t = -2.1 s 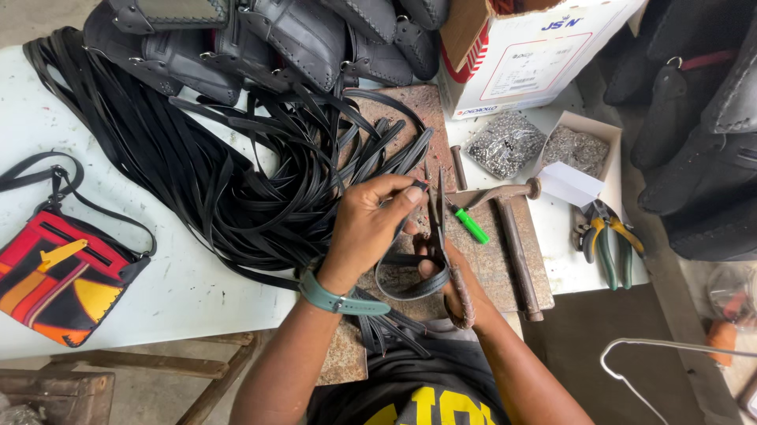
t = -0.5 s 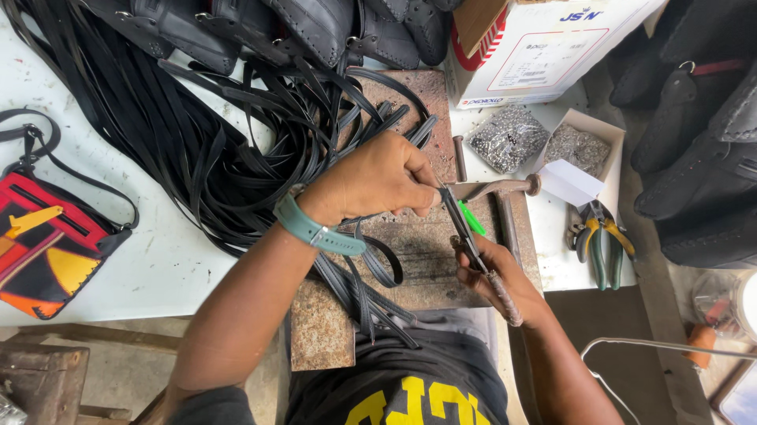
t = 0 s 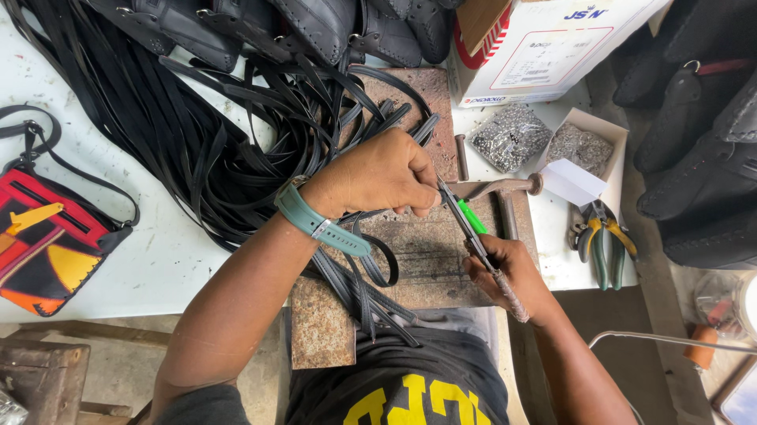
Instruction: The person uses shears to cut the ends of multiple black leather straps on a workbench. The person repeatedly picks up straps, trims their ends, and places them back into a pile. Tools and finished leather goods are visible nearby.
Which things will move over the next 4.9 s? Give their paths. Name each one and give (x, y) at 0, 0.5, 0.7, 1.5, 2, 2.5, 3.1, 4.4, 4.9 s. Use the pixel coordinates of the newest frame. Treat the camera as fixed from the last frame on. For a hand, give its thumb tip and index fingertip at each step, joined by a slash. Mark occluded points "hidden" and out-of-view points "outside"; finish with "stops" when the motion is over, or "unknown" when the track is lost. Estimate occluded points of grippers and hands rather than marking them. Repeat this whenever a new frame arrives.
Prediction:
large shears with wrapped handles: (479, 248) (500, 250) (503, 254) (502, 248) (493, 247) (464, 239) (467, 244) (494, 247) (511, 252)
black leather strap: (378, 255) (373, 109) (374, 129) (374, 129) hidden hidden hidden hidden hidden
black leather strap: hidden hidden hidden (404, 283) (469, 163) (456, 185) (452, 194) (394, 140) hidden
left hand: (429, 200)/(425, 203) outside (314, 103)/(319, 67) (395, 263)/(388, 268) (477, 170)/(479, 163) (452, 190)/(458, 186) (450, 197)/(450, 199) (429, 89)/(418, 94) (367, 216)/(377, 201)
right hand: (468, 270)/(478, 272) (473, 264)/(471, 267) (482, 267)/(479, 277) (478, 258)/(483, 277) (469, 261)/(463, 267) (434, 247)/(439, 244) (442, 261)/(447, 262) (473, 262)/(471, 267) (485, 264)/(480, 269)

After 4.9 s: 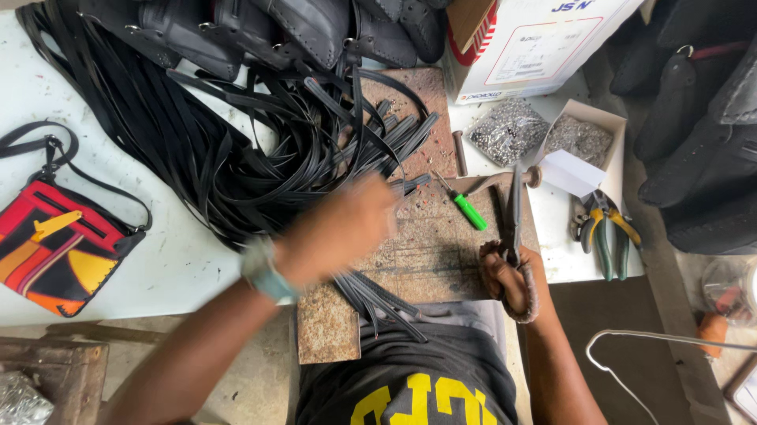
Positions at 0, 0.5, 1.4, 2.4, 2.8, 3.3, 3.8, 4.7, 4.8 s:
large shears with wrapped handles: (513, 246) (503, 246) (470, 233) (461, 237) (469, 243) (477, 240) (465, 241) (487, 234) (493, 235)
black leather strap: hidden (419, 288) (434, 186) (436, 186) (436, 192) (443, 192) (436, 182) hidden hidden
black leather strap: hidden hidden (408, 228) (408, 228) (408, 228) (408, 228) (408, 228) (408, 228) (389, 228)
left hand: (368, 213)/(376, 198) (406, 297)/(415, 288) (434, 194)/(432, 178) (437, 193)/(420, 159) (434, 196)/(428, 145) (437, 193)/(434, 146) (435, 183)/(421, 142) (398, 182)/(397, 173) (438, 227)/(436, 220)
right hand: (488, 258)/(483, 263) (478, 256)/(478, 269) (442, 252)/(446, 250) (444, 257)/(443, 248) (456, 271)/(459, 260) (456, 261)/(459, 263) (448, 260)/(450, 255) (464, 247)/(467, 266) (468, 245)/(470, 264)

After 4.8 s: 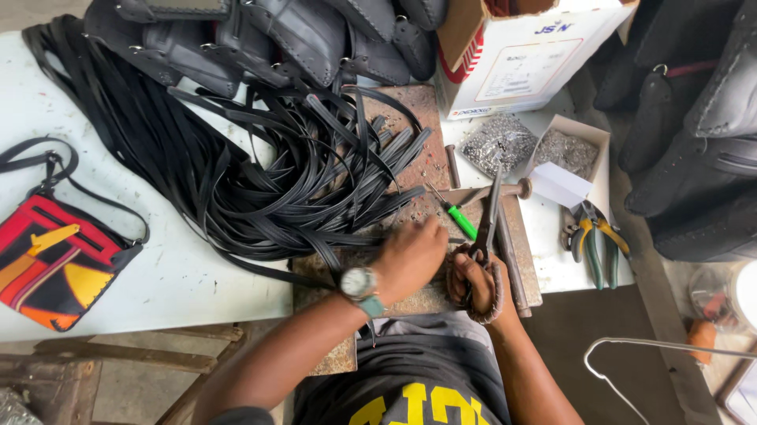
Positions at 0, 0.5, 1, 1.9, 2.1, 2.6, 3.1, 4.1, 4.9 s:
large shears with wrapped handles: (486, 246) (470, 247) (451, 243) (473, 243) (465, 249) (466, 249) (482, 253) (477, 246) (447, 242)
black leather strap: (384, 240) (452, 191) (433, 188) (434, 192) (441, 189) (423, 174) (321, 117) hidden hidden
black leather strap: hidden hidden hidden hidden hidden hidden hidden (454, 260) (437, 195)
left hand: (432, 239)/(431, 232) (451, 196)/(451, 189) (435, 191)/(432, 187) (439, 200)/(434, 155) (444, 194)/(432, 157) (436, 172)/(428, 147) (316, 134)/(327, 114) (433, 266)/(432, 257) (437, 203)/(432, 195)
right hand: (462, 256)/(464, 275) (449, 255)/(448, 263) (425, 254)/(433, 257) (455, 265)/(458, 270) (447, 269)/(453, 273) (443, 261)/(447, 272) (461, 265)/(466, 283) (454, 262)/(454, 275) (424, 258)/(425, 251)

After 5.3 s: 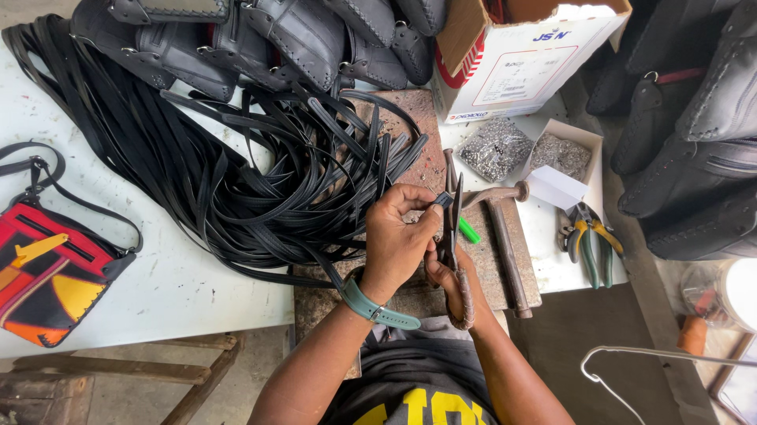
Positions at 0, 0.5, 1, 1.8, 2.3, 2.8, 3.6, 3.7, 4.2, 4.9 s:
large shears with wrapped handles: (451, 248) (458, 258) (466, 264) (477, 260) (486, 258) (486, 257) (444, 243) (444, 240) (456, 253) (472, 262)
black leather strap: (440, 202) (441, 211) (439, 221) (410, 170) hidden hidden hidden hidden hidden hidden
black leather strap: hidden hidden (354, 310) (354, 310) (354, 310) (361, 285) (436, 194) (437, 196) (442, 205) (441, 213)
left hand: (439, 208)/(434, 202) (436, 213)/(434, 206) (438, 220)/(432, 178) (416, 168)/(412, 140) (324, 224)/(348, 212) (423, 321)/(410, 322) (433, 200)/(436, 195) (434, 203)/(436, 197) (436, 209)/(437, 210) (434, 213)/(428, 219)
right hand: (428, 263)/(427, 256) (438, 275)/(446, 278) (448, 289)/(447, 278) (459, 277)/(461, 284) (465, 271)/(468, 289) (467, 268)/(467, 285) (423, 260)/(420, 243) (423, 259)/(423, 245) (437, 273)/(444, 274) (457, 284)/(462, 275)

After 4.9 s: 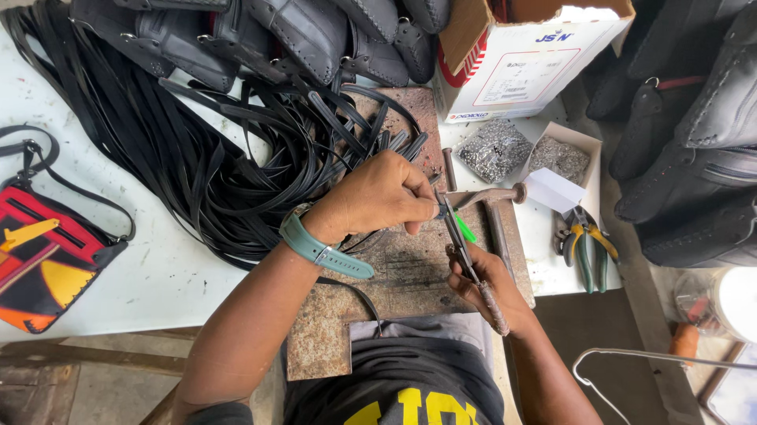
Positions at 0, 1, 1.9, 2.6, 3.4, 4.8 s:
large shears with wrapped handles: (467, 262) (513, 255) (439, 256) (436, 247) (449, 251) (462, 268)
black leather strap: (355, 290) (347, 284) (425, 201) (425, 197) (426, 201) (414, 200)
left hand: (430, 211)/(425, 217) (323, 299)/(334, 285) (427, 208)/(426, 196) (428, 200)/(416, 186) (427, 204)/(413, 165) (411, 207)/(413, 165)
right hand: (451, 284)/(457, 275) (476, 270)/(485, 286) (419, 268)/(419, 264) (414, 256)/(419, 264) (428, 264)/(434, 277) (444, 282)/(449, 295)

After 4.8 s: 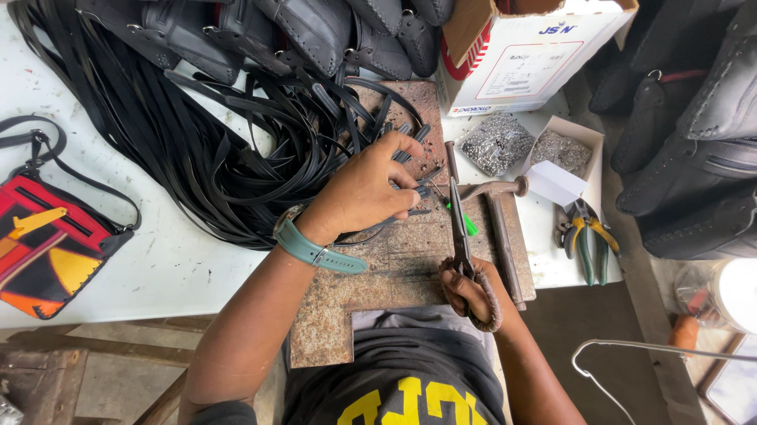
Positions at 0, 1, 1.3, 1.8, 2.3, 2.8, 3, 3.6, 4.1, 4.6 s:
large shears with wrapped handles: (464, 260) (448, 285) (509, 262) (538, 228) (532, 223) (534, 224) stops
black leather strap: (416, 191) (395, 188) (395, 188) (395, 188) (395, 188) (395, 188) (395, 188) hidden hidden hidden
black leather strap: hidden (399, 218) (406, 225) (375, 255) (370, 253) (370, 253) (370, 253) (370, 253) (370, 253) (358, 289)
pile of black leather straps: (225, 165) (225, 165) (225, 165) (225, 165) (225, 165) (225, 165) (225, 165) (225, 165) (255, 157) (264, 186)
green-handled awl: (467, 222) (467, 222) (467, 222) (467, 222) (467, 222) (467, 222) (467, 222) (467, 222) (454, 212) (465, 213)
left hand: (414, 198)/(416, 156) (401, 218)/(396, 225) (406, 232)/(404, 233) (408, 314)/(409, 300) (279, 304)/(265, 286) (236, 279)/(213, 260) (226, 257)/(188, 241) (271, 93)/(215, 91) (294, 114)/(239, 91) (303, 141)/(255, 114)
right hand: (446, 273)/(451, 286) (435, 309)/(437, 308) (486, 281)/(497, 264) (540, 250)/(556, 218) (534, 245)/(556, 219) (542, 230)/(560, 215) (458, 195)/(470, 176) (479, 209)/(479, 201) (447, 227)/(452, 201) (387, 204)/(374, 170)

